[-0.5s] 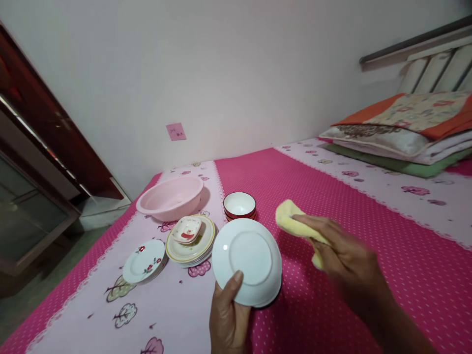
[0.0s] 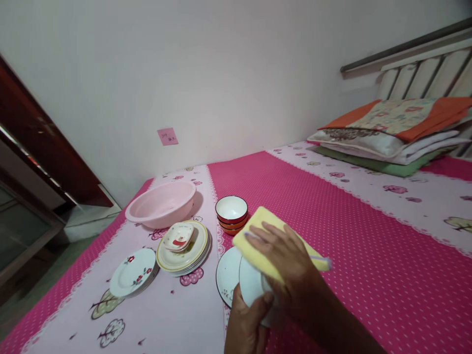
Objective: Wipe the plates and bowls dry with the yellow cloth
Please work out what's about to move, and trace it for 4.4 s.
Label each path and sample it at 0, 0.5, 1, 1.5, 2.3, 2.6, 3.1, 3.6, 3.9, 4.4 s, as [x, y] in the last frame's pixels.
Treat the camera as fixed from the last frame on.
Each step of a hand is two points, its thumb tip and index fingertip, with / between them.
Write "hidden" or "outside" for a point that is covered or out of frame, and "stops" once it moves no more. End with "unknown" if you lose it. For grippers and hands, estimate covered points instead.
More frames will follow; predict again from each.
white dark-rimmed plate with grey flower pattern: [260, 285] [239, 268] [233, 254] [239, 263] [235, 261] [248, 270] [266, 266] [241, 274] [241, 277] [239, 273]
yellow cloth: [267, 239] [288, 277] [244, 290] [230, 304] [237, 291] [269, 262] [238, 269] [281, 274] [306, 236] [301, 253]
left hand: [269, 291]/[257, 260] [222, 280]/[214, 254] [214, 271]/[231, 258] [209, 273]/[226, 260] [204, 274]/[222, 250] [217, 269]/[237, 247] [224, 267]/[241, 249] [206, 266]/[221, 252] [199, 267]/[216, 250] [201, 266]/[216, 249]
right hand: [262, 262]/[247, 239] [268, 248]/[253, 239] [251, 286]/[247, 291] [234, 310]/[226, 311] [249, 305]/[233, 284] [269, 252]/[265, 247] [252, 278]/[235, 263] [293, 274]/[282, 286] [316, 242]/[303, 240] [308, 241]/[298, 246]

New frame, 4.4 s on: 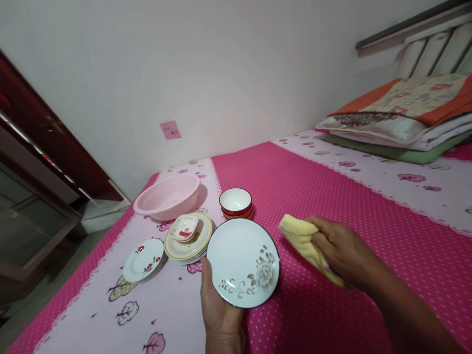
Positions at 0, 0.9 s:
yellow cloth: [306, 244] [313, 302]
right hand: [313, 232]/[303, 237] [272, 256]/[274, 262]

